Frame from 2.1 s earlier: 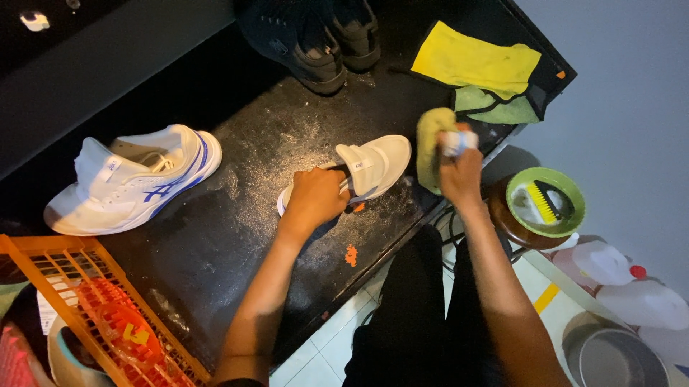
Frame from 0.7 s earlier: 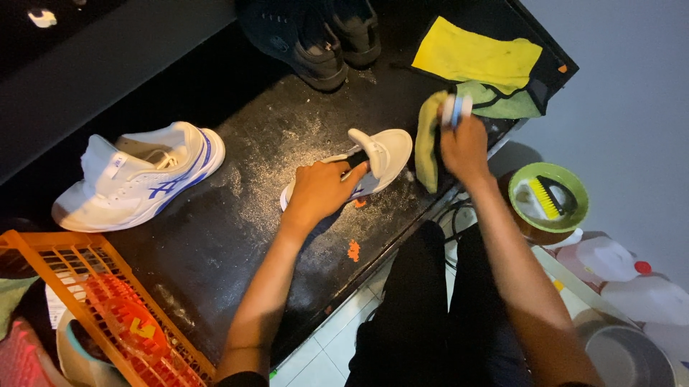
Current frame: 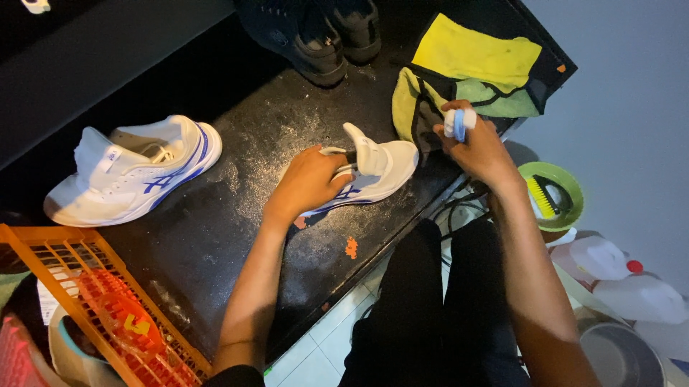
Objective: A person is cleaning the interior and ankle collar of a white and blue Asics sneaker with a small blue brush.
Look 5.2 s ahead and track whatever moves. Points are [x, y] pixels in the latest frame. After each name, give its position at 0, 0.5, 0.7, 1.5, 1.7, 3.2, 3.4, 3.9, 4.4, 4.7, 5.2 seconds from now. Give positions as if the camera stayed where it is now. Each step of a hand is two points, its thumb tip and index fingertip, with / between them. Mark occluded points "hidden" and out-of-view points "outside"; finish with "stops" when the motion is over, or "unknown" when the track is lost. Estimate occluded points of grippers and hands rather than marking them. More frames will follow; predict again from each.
white and blue Asics sneaker: [361, 181] [349, 182] [349, 182] [346, 184] [344, 186] [352, 174] [349, 175] [355, 176] [350, 175] [353, 175] [358, 168]
small blue brush with white bristles: [460, 127] [442, 181] [416, 217] [385, 208] [385, 199] [380, 211] [406, 188] [372, 203] [392, 205] [385, 208] [406, 208]
left hand: [351, 177]/[345, 171] [339, 166]/[325, 175] [338, 164]/[331, 169] [344, 167]/[333, 169] [344, 169]/[332, 173] [344, 161]/[335, 167] [337, 159]/[328, 168] [346, 164]/[334, 171] [335, 158]/[339, 172] [337, 160]/[339, 179] [341, 159]/[340, 177]
right hand: [439, 130]/[442, 109] [439, 184]/[429, 181] [413, 196]/[399, 199] [384, 202]/[385, 212] [390, 197]/[383, 206] [373, 211]/[375, 224] [405, 184]/[399, 202] [363, 206]/[364, 221] [390, 183]/[385, 207] [382, 179]/[376, 206] [402, 175]/[395, 201]

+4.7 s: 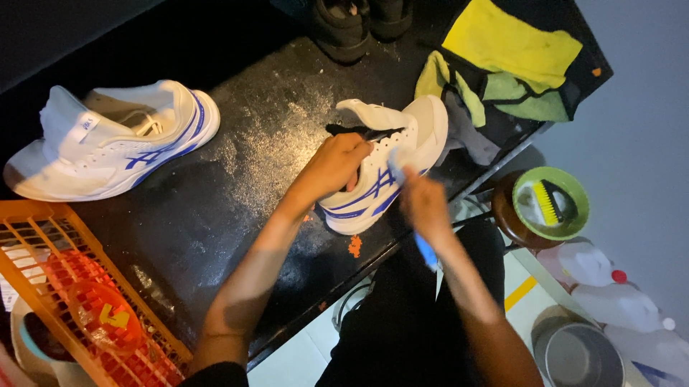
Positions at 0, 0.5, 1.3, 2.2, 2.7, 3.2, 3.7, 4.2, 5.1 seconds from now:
white and blue Asics sneaker: [385, 166] [393, 159] [381, 125] [397, 130] [403, 132] [396, 130] [391, 154] [387, 153] [372, 149]
small blue brush with white bristles: [412, 204] [437, 207] [509, 280] [556, 215] [551, 221] [575, 221] [587, 229] [612, 221] [391, 192]
left hand: [371, 147]/[368, 168] [376, 147]/[370, 167] [377, 136]/[366, 140] [404, 144]/[382, 133] [407, 140]/[385, 127] [401, 128]/[385, 115] [393, 125]/[371, 131] [392, 118]/[358, 122] [379, 129]/[367, 139]
right hand: [413, 172]/[402, 200] [438, 171]/[426, 198] [506, 266]/[502, 262] [551, 219]/[556, 208] [545, 211]/[546, 207] [582, 206]/[562, 210] [582, 217]/[602, 219] [606, 214]/[628, 210] [396, 170]/[384, 178]

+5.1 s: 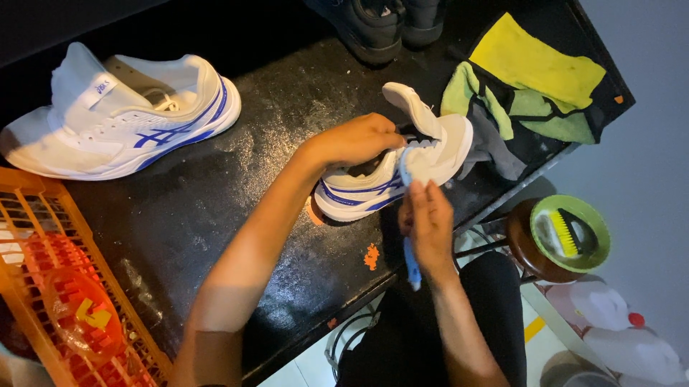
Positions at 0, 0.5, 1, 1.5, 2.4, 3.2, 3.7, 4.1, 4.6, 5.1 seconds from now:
white and blue Asics sneaker: [393, 167] [396, 166] [410, 159] [423, 165] [427, 164] stops
small blue brush with white bristles: [409, 209] [426, 204] [418, 212] [444, 210] [450, 202] [428, 206] [427, 223] [438, 219] [464, 208] [469, 209]
left hand: [401, 148]/[388, 157] [398, 140]/[386, 154] [408, 135]/[394, 151] [424, 144]/[409, 157] [425, 140]/[412, 156] [422, 134]/[408, 153] [427, 150]/[407, 157] [419, 146]/[402, 155] [420, 145]/[415, 157] [423, 155]/[412, 162]
right hand: [415, 187]/[402, 195] [440, 168]/[425, 200] [417, 180]/[410, 213] [458, 178]/[440, 202] [466, 168]/[444, 194] [430, 177]/[419, 210] [432, 197]/[420, 225] [440, 197]/[430, 223] [470, 171]/[456, 197] [473, 173]/[462, 202]

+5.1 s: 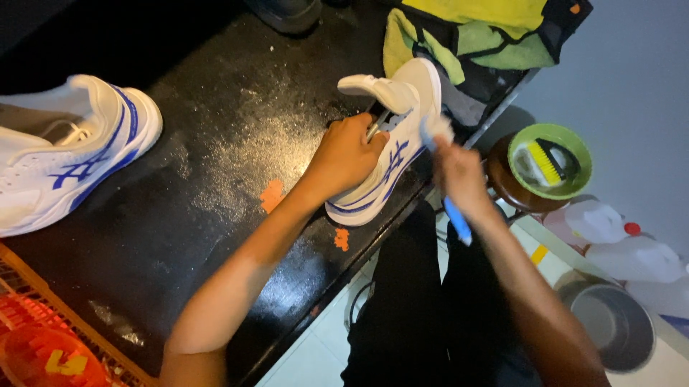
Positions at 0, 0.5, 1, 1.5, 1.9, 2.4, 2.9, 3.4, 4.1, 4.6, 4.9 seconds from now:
white and blue Asics sneaker: [391, 142] [384, 132] [388, 133] [387, 126] [388, 124] [399, 127] [411, 123] [393, 122] [386, 121] [380, 122] [378, 125]
small blue brush with white bristles: [446, 176] [420, 191] [388, 204] [377, 196] [386, 195] [405, 193] [414, 197] [405, 197] [387, 195] [419, 172] [419, 165]
left hand: [380, 135]/[372, 144] [364, 119]/[354, 131] [371, 118]/[360, 133] [366, 113]/[358, 130] [372, 119]/[364, 131] [381, 124]/[379, 134] [412, 191]/[397, 160] [357, 157]/[357, 175] [335, 148]/[346, 173] stops
right hand: [442, 137]/[437, 170] [408, 172]/[411, 197] [376, 196]/[385, 217] [380, 200]/[378, 223] [387, 192]/[387, 214] [406, 194]/[406, 224] [430, 171]/[423, 208] [402, 197]/[402, 225] [388, 200]/[388, 224] [414, 165]/[413, 186] [418, 161]/[413, 184]

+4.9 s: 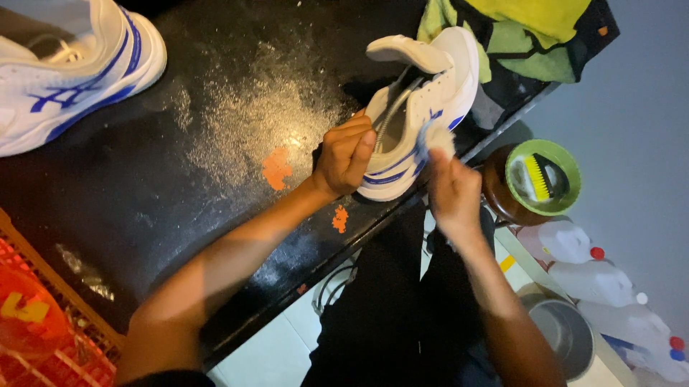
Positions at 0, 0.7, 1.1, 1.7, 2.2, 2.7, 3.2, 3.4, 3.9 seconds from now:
white and blue Asics sneaker: [419, 114] [422, 115] [425, 118] [428, 120] [424, 122] [425, 123] [426, 117] [428, 114] [441, 118]
small blue brush with white bristles: [439, 163] [433, 156] [404, 177] [401, 195] [428, 168] [400, 193] [454, 164] [429, 157] [478, 148]
left hand: [370, 133]/[372, 160] [372, 134]/[370, 161] [374, 136]/[370, 164] [381, 140]/[372, 166] [375, 140]/[368, 164] [368, 138]/[367, 162] [363, 137]/[365, 160] [374, 134]/[365, 157] [405, 153]/[381, 163]
right hand: [440, 160]/[429, 181] [435, 160]/[428, 180] [400, 180]/[401, 207] [401, 196]/[406, 223] [427, 170]/[430, 192] [398, 198]/[401, 222] [458, 133]/[446, 166] [422, 157]/[425, 188] [482, 110]/[473, 143]

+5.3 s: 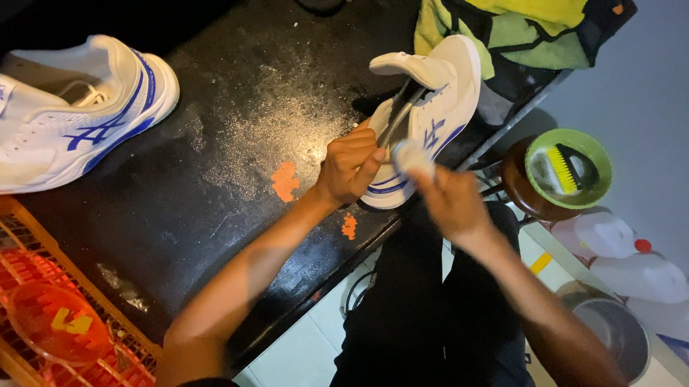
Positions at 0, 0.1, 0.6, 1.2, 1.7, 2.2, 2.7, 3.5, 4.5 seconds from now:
white and blue Asics sneaker: [422, 120] [423, 119] [422, 120] [420, 119] [423, 114] [431, 119] [416, 110] [402, 121] [416, 85]
small blue brush with white bristles: [418, 169] [400, 200] [437, 159] [428, 179] [455, 141] [519, 100] [585, 89] [535, 98] [380, 246]
yellow-green and gray cloth with black trim: [467, 42] [467, 42] [467, 42] [467, 42] [467, 42] [483, 41] [512, 88] [463, 130] [416, 163]
left hand: [380, 149]/[372, 171] [380, 150]/[371, 173] [385, 149]/[375, 171] [370, 138]/[367, 166] [367, 131]/[365, 157] [359, 126]/[369, 156] [317, 94]/[333, 140] [330, 100]/[344, 145] [341, 103]/[358, 148]
right hand: [417, 172]/[423, 195] [405, 203]/[409, 227] [438, 166]/[436, 189] [425, 185]/[431, 207] [460, 146]/[456, 173] [496, 109]/[517, 85] [565, 94]/[570, 86] [512, 102]/[527, 63] [358, 238]/[364, 225]

